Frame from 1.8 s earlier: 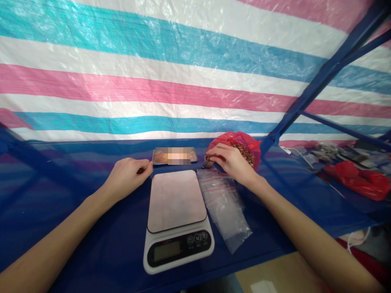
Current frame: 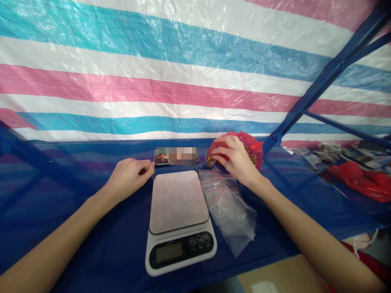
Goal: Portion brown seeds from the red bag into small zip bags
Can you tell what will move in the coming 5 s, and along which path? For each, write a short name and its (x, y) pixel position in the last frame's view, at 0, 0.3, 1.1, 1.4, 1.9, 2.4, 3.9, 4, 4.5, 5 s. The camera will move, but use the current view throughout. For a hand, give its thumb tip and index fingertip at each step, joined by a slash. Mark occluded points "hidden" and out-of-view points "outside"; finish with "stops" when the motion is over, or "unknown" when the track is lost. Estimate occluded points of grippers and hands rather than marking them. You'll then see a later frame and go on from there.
right hand: (214, 154)/(211, 156) (201, 166)/(198, 167) (215, 155)/(214, 156) (216, 155)/(212, 158) (218, 155)/(210, 158) (218, 154)/(211, 154) (222, 255)/(225, 273) (223, 257)/(226, 276) (216, 230)/(222, 245) (222, 202)/(220, 208)

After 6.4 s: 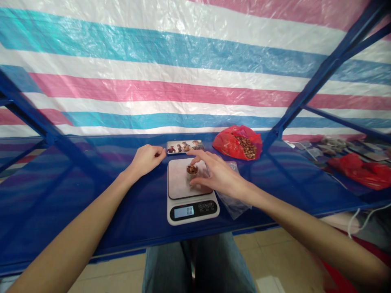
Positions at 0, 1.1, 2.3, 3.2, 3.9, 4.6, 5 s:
right hand: (191, 181)/(185, 155) (226, 171)/(223, 174) (240, 145)/(231, 142) (242, 128)/(239, 128) (192, 168)/(188, 173) (198, 153)/(199, 150) (199, 156)/(198, 155)

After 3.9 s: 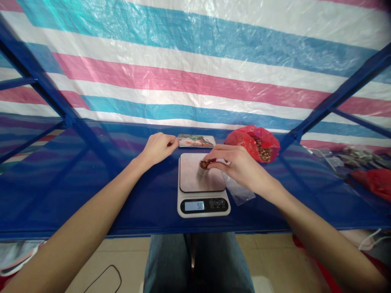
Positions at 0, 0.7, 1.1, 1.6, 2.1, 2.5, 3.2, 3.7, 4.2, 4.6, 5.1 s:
small clear zip bag: hidden hidden hidden hidden hidden hidden hidden (240, 167) (222, 116) (212, 119) (205, 133)
left hand: (177, 140)/(169, 150) (177, 140)/(169, 150) (177, 141)/(169, 150) (178, 141)/(169, 150) (178, 141)/(169, 150) (177, 141)/(168, 149) (176, 140)/(167, 149) (176, 138)/(167, 147) (223, 122)/(233, 104) (211, 117)/(216, 120) (204, 131)/(209, 128)
right hand: (208, 162)/(203, 168) (215, 148)/(215, 146) (215, 151)/(213, 150) (206, 161)/(204, 161) (206, 161)/(204, 161) (248, 123)/(242, 128) (239, 165)/(235, 163) (234, 166)/(238, 170) (221, 113)/(216, 121) (215, 117)/(208, 118) (201, 147)/(195, 137)

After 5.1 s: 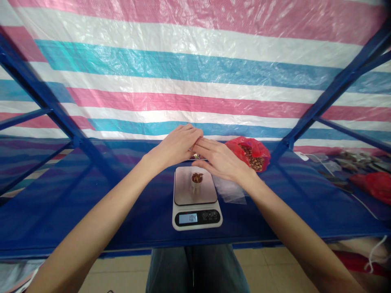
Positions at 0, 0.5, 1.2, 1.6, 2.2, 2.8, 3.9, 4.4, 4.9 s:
small clear plastic cup: (197, 182) (197, 182) (199, 171) (188, 158) (183, 155) (174, 153) (215, 152) hidden hidden
small clear zip bag: (195, 150) (177, 160) (178, 163) (176, 160) (174, 158) (170, 157) (170, 161) (191, 164) (192, 168)
left hand: (194, 148)/(198, 145) (180, 158)/(181, 159) (181, 162)/(182, 161) (179, 162)/(179, 158) (179, 160)/(175, 156) (177, 158)/(173, 157) (177, 153)/(172, 145) (202, 149)/(197, 152) (205, 166)/(196, 140)
right hand: (190, 164)/(185, 154) (202, 183)/(201, 165) (195, 176)/(197, 166) (185, 166)/(185, 159) (180, 160)/(181, 152) (180, 151)/(174, 150) (214, 153)/(216, 156) (199, 148)/(198, 153) (200, 155)/(201, 158)

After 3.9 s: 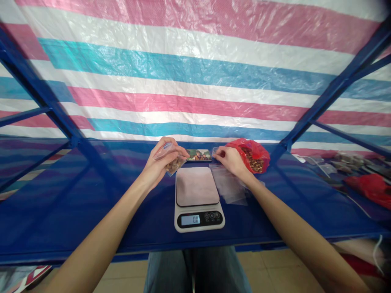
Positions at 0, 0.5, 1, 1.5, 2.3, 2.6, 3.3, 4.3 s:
small clear zip bag: (173, 161) (195, 164) (196, 168) (201, 163) (205, 164) (206, 165) (205, 172) (200, 162)
left hand: (180, 153)/(175, 145) (205, 150)/(199, 153) (208, 166)/(198, 141) (208, 160)/(199, 145) (198, 150)/(199, 157) (199, 150)/(199, 156) (210, 159)/(205, 164) (201, 150)/(197, 153)
right hand: (214, 154)/(216, 157) (202, 148)/(200, 153) (203, 155)/(203, 158) (208, 151)/(210, 158) (209, 152)/(210, 161) (210, 151)/(210, 159) (205, 157)/(205, 164) (207, 153)/(208, 161)

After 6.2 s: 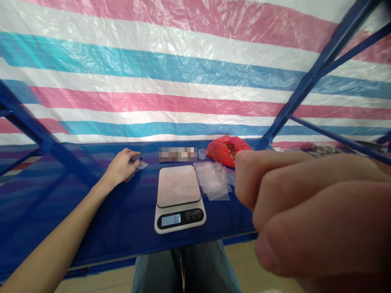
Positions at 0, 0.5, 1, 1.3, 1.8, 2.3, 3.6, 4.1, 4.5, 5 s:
small clear zip bag: (136, 168) (132, 176) (128, 179) stops
left hand: (139, 159)/(140, 155) (137, 161)/(139, 165) (138, 153)/(140, 157) (135, 153)/(137, 157) (136, 155)/(139, 159) (138, 157)/(141, 160) (141, 157)/(143, 162) stops

